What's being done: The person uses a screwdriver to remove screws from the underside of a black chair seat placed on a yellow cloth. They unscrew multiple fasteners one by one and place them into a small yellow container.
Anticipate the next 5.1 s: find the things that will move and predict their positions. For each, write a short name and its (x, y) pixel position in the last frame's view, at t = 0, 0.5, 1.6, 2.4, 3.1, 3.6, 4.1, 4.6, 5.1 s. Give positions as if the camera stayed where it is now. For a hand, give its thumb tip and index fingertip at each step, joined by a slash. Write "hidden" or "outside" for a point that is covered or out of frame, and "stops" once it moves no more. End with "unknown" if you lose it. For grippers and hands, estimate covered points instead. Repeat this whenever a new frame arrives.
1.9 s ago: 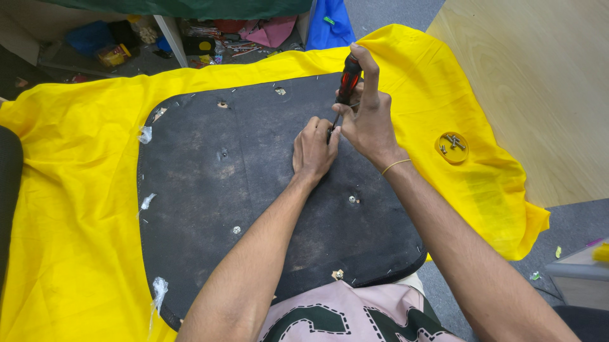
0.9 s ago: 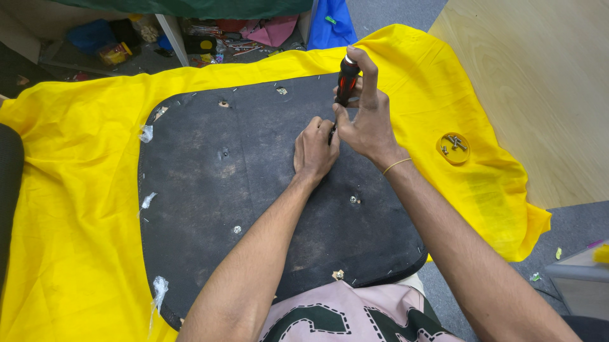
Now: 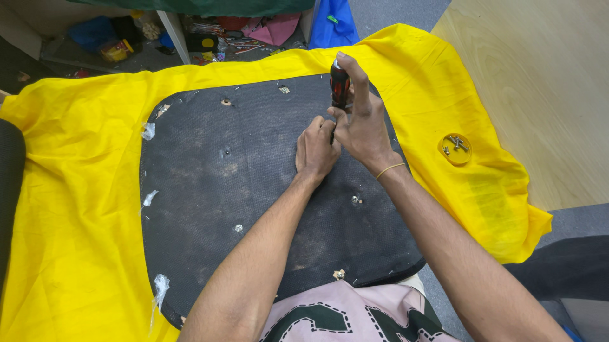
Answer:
black and red screwdriver: (339, 92) (344, 92) (351, 88) (354, 88) (353, 88) (354, 88) (343, 91) stops
right hand: (331, 110)/(344, 61) (333, 109)/(355, 57) (341, 104)/(359, 49) (328, 103)/(368, 51) (341, 104)/(370, 52) (341, 102)/(367, 54) (334, 106)/(346, 54) (327, 107)/(346, 63) (324, 107)/(348, 56)

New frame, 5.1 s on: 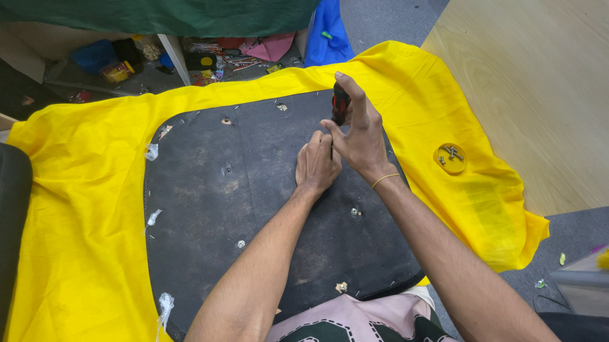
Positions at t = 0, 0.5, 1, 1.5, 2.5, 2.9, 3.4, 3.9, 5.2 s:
right hand: (320, 125)/(339, 77) (328, 125)/(347, 81) (319, 128)/(335, 82) (321, 123)/(340, 80) (323, 125)/(349, 83) (322, 125)/(340, 86) (318, 124)/(343, 82) (324, 120)/(348, 78) (327, 123)/(357, 83)

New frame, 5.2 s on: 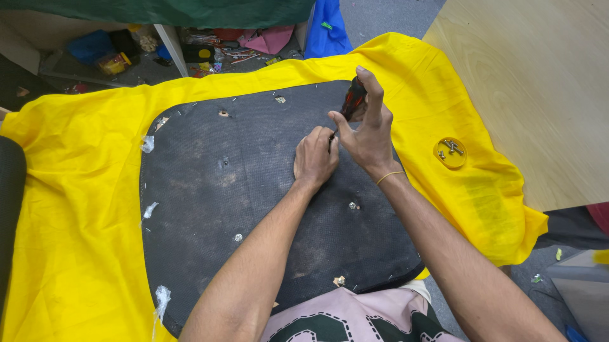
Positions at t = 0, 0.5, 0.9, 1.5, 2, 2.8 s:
black and red screwdriver: (351, 103) (352, 99) (351, 96) (339, 99) stops
right hand: (329, 116)/(361, 74) (334, 114)/(363, 64) (341, 112)/(361, 60) (332, 114)/(345, 65) (326, 115)/(350, 69) (325, 116)/(352, 69)

